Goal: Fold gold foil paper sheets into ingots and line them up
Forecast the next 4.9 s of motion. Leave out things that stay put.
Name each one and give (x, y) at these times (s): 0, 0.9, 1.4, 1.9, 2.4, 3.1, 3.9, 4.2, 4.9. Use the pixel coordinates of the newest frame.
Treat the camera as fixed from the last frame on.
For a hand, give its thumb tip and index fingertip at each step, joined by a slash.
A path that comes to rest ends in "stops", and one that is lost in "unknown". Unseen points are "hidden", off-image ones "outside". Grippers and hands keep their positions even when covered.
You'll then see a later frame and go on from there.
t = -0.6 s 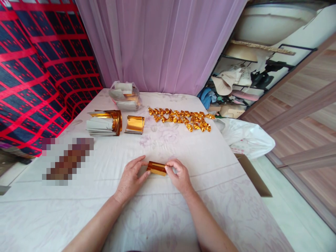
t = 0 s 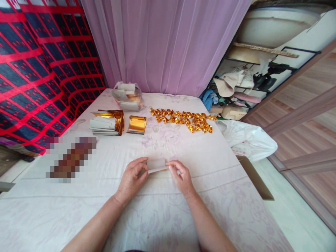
gold foil paper sheet with white back: (157, 165) (153, 166) (158, 171) (160, 173) (162, 171) (158, 168) (156, 166) (154, 166) (156, 162)
left hand: (147, 170)/(147, 171) (149, 173)/(152, 173) (148, 178)/(152, 178) (148, 176)/(154, 176) (151, 173)/(153, 170) (148, 170)/(148, 159) (146, 167)/(146, 160) (145, 167)/(146, 162) (146, 167)/(146, 160)
right hand: (170, 166)/(166, 167) (163, 177)/(160, 171) (169, 164)/(167, 161) (167, 168)/(165, 160) (169, 166)/(169, 157) (166, 165)/(166, 154) (166, 162)/(166, 152) (163, 167)/(165, 153) (164, 165)/(162, 156)

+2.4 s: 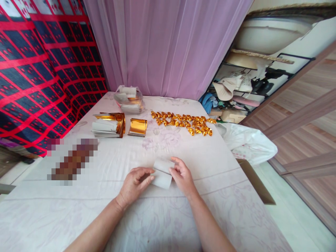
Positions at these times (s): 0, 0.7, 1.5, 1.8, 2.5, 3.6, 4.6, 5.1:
gold foil paper sheet with white back: (163, 173) (159, 171) (157, 168) (155, 169) (157, 164) (158, 161) (157, 167) (156, 169)
left hand: (152, 176)/(154, 173) (149, 173)/(150, 161) (147, 169)/(147, 163) (146, 169)/(147, 165) (147, 169)/(147, 162) (155, 176)/(156, 165) (150, 169)/(151, 168) (148, 169)/(148, 164)
right hand: (170, 169)/(170, 160) (167, 167)/(167, 157) (167, 165)/(167, 154) (164, 169)/(166, 156) (165, 168)/(163, 159) (160, 169)/(158, 164) (165, 167)/(165, 163) (165, 168)/(164, 162)

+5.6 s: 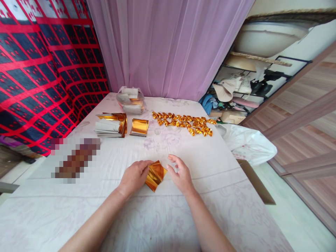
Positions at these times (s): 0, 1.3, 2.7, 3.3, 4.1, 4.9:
gold foil paper sheet with white back: (155, 175) (160, 170) (159, 168) (158, 165) stops
left hand: (148, 167)/(154, 163) (153, 173)/(158, 172) (157, 164)/(162, 164) (153, 179)/(156, 172) (152, 171)/(156, 166) (161, 185)/(164, 177)
right hand: (168, 166)/(168, 157) (171, 165)/(167, 162) (168, 174)/(164, 176) (167, 174)/(165, 174) (167, 168)/(166, 171) (167, 168)/(166, 170)

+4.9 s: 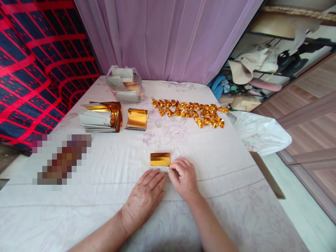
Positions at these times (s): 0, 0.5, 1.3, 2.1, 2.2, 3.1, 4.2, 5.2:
left hand: (163, 189)/(167, 178) (163, 189)/(167, 179) (163, 190)/(165, 175) (163, 190)/(166, 175) (162, 190)/(166, 174) (162, 191)/(166, 174) (165, 190)/(165, 169) (167, 190)/(165, 169)
right hand: (170, 167)/(169, 170) (169, 166)/(168, 169) (169, 163)/(168, 167) (169, 162)/(169, 167) (168, 162)/(169, 167) (169, 162)/(169, 167) (172, 170)/(167, 166) (170, 181)/(167, 168)

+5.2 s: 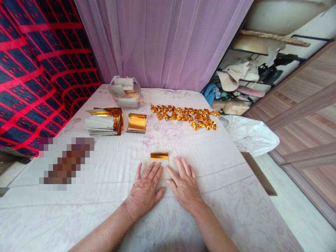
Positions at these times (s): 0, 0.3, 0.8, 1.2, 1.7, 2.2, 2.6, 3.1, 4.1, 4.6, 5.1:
left hand: (166, 187)/(164, 169) (166, 187)/(164, 169) (166, 185)/(164, 169) (162, 187)/(161, 169) (156, 188)/(156, 171) (156, 188)/(155, 170) (158, 179)/(161, 169) (150, 179)/(154, 171) (152, 167)/(153, 160) stops
right hand: (169, 179)/(166, 168) (168, 176)/(167, 164) (164, 180)/(165, 165) (165, 179)/(166, 165) (165, 178)/(166, 165) (158, 184)/(157, 166) (160, 184)/(161, 165) (161, 183)/(160, 165) (168, 166)/(166, 160) stops

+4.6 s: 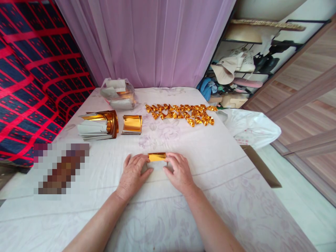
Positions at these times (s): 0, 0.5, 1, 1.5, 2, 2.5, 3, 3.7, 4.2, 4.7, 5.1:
gold foil paper sheet with white back: (157, 159) (157, 158) (157, 158) (157, 158) (156, 158) (156, 159) (156, 160) (158, 163) (157, 164) (159, 167) (155, 163)
left hand: (149, 168)/(149, 161) (149, 168)/(149, 162) (148, 168)/(149, 162) (148, 168)/(150, 163) (148, 168)/(150, 162) (149, 170)/(151, 162) (149, 172)/(152, 163) (154, 176)/(156, 170) (151, 168)/(149, 162) (151, 170)/(150, 169) (147, 161)/(147, 160)
right hand: (166, 166)/(164, 161) (166, 165)/(163, 160) (165, 164)/(164, 165) (166, 163)/(163, 163) (167, 164)/(163, 165) (170, 170)/(165, 170) (169, 169)/(163, 170) (171, 169)/(164, 168) (171, 170)/(164, 169) (170, 172)/(162, 168) (165, 173)/(161, 167)

